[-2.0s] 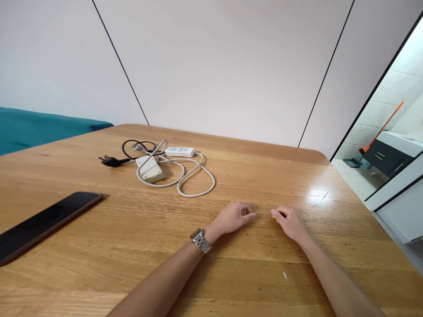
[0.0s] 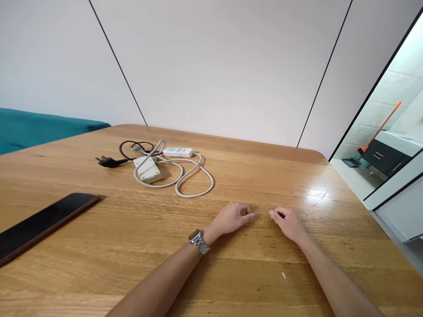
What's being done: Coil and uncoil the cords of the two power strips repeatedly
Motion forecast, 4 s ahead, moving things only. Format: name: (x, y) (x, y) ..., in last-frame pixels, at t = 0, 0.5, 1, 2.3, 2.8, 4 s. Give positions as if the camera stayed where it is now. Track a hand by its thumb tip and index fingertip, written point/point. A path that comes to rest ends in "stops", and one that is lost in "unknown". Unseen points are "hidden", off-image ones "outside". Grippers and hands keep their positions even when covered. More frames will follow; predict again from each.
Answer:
left hand: (255, 214)/(247, 221) (255, 214)/(248, 221) (255, 214)/(248, 221) (255, 214)/(248, 221) (254, 215)/(247, 221) (177, 174)/(165, 169)

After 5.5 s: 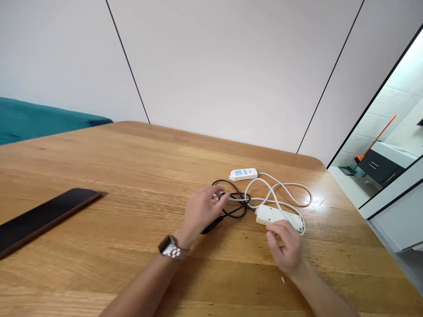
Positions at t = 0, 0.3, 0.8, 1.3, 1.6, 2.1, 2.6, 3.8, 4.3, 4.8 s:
cream power strip with black cord: (279, 217) (277, 219) (278, 216) (279, 214) (283, 213) (292, 218) (315, 221) (317, 215) (296, 216) (306, 213)
small white power strip with grey cord: (244, 174) (240, 174) (241, 174) (244, 175) (245, 175) (245, 174) (246, 174) (257, 173) (245, 172) (259, 174)
left hand: (231, 195)/(227, 196) (230, 203)/(222, 210) (215, 201)/(212, 205) (217, 191)/(214, 198) (217, 195)/(217, 200) (232, 214)/(221, 223) (247, 232)/(255, 216) (250, 159)/(247, 177) (210, 145)/(215, 166) (259, 166)/(263, 165)
right hand: (271, 234)/(265, 232) (240, 214)/(233, 206) (229, 216)/(233, 205) (232, 206)/(240, 207) (251, 196)/(249, 208) (291, 173)/(285, 186) (317, 163)/(304, 184) (258, 200)/(261, 197) (279, 208)/(284, 210) (292, 183)/(295, 179)

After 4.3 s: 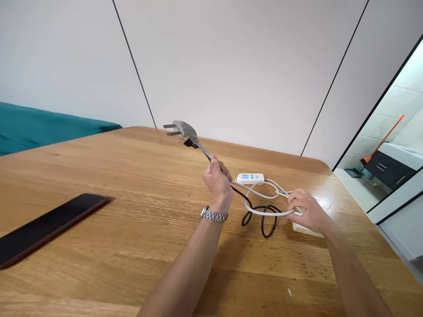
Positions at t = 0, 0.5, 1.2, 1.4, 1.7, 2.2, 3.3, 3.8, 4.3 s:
cream power strip with black cord: (305, 228) (312, 224) (314, 224) (313, 224) (306, 224) (311, 229) (330, 237) (319, 241) (322, 241)
small white power strip with grey cord: (250, 179) (260, 180) (253, 177) (252, 178) (252, 179) stops
left hand: (214, 150)/(220, 171) (264, 171)/(268, 170) (268, 189)/(273, 189) (271, 189)/(273, 192) (291, 211)/(287, 220) (294, 208)/(301, 214) (321, 214)/(305, 234) (177, 127)/(174, 153) (16, 98)/(2, 121)
right hand: (285, 214)/(290, 216) (298, 189)/(301, 183) (314, 175)/(315, 175) (310, 180)/(310, 176) (284, 196)/(288, 187) (286, 202)/(294, 216) (364, 227)/(336, 206) (242, 299)/(245, 261) (259, 248)/(255, 221)

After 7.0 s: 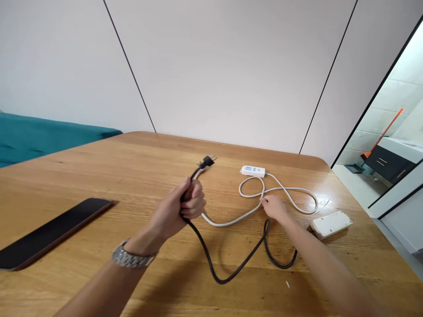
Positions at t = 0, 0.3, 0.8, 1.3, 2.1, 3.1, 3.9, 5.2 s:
cream power strip with black cord: (330, 225) (331, 224) (337, 220) (337, 218) (332, 222) (338, 224) (346, 221) (321, 223)
left hand: (194, 178)/(192, 199) (222, 181)/(230, 194) (182, 145)/(192, 136) (182, 144)/(189, 151) (189, 110)/(205, 117) (126, 137)/(135, 149) (204, 169)/(207, 180) (243, 186)/(240, 198)
right hand: (258, 196)/(261, 207) (245, 226)/(245, 237) (282, 221)/(288, 235) (290, 197)/(297, 204) (271, 205)/(277, 205) (249, 201)/(244, 206) (309, 168)/(308, 175) (256, 188)/(256, 176)

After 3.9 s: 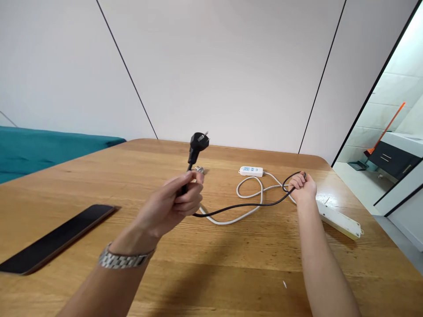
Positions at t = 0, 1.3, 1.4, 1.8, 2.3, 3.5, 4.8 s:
cream power strip with black cord: (338, 220) (314, 222) (313, 222) (317, 224) (295, 220) (272, 227) (281, 217)
left hand: (195, 173)/(199, 183) (237, 188)/(235, 200) (232, 189)/(232, 202) (218, 185)/(220, 193) (198, 177)/(200, 194) (231, 191)/(228, 212) (260, 214)/(259, 222)
right hand: (304, 168)/(304, 175) (251, 189)/(252, 178) (248, 203)/(247, 186) (249, 215)/(262, 220) (260, 200)/(265, 209) unknown

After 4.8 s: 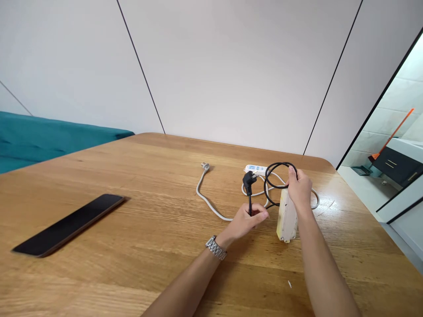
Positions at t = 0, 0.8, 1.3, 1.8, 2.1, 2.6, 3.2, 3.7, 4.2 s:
cream power strip with black cord: (288, 216) (277, 235) (286, 240) (302, 226) (302, 224) (285, 225) (276, 233) (288, 223) (284, 222)
left hand: (268, 211)/(265, 220) (245, 188)/(263, 195) (224, 177)/(235, 180) (214, 181)/(216, 178) (210, 171)/(216, 185) (247, 194)/(227, 222) (231, 231)/(233, 261) (250, 198)/(257, 209) (253, 200)/(248, 215)
right hand: (291, 167)/(288, 180) (265, 172)/(265, 187) (248, 198)/(254, 214) (274, 182)/(276, 195) (281, 179)/(280, 190) (255, 192)/(251, 200) (244, 206)/(242, 215) (256, 194)/(262, 205) (251, 198)/(261, 204)

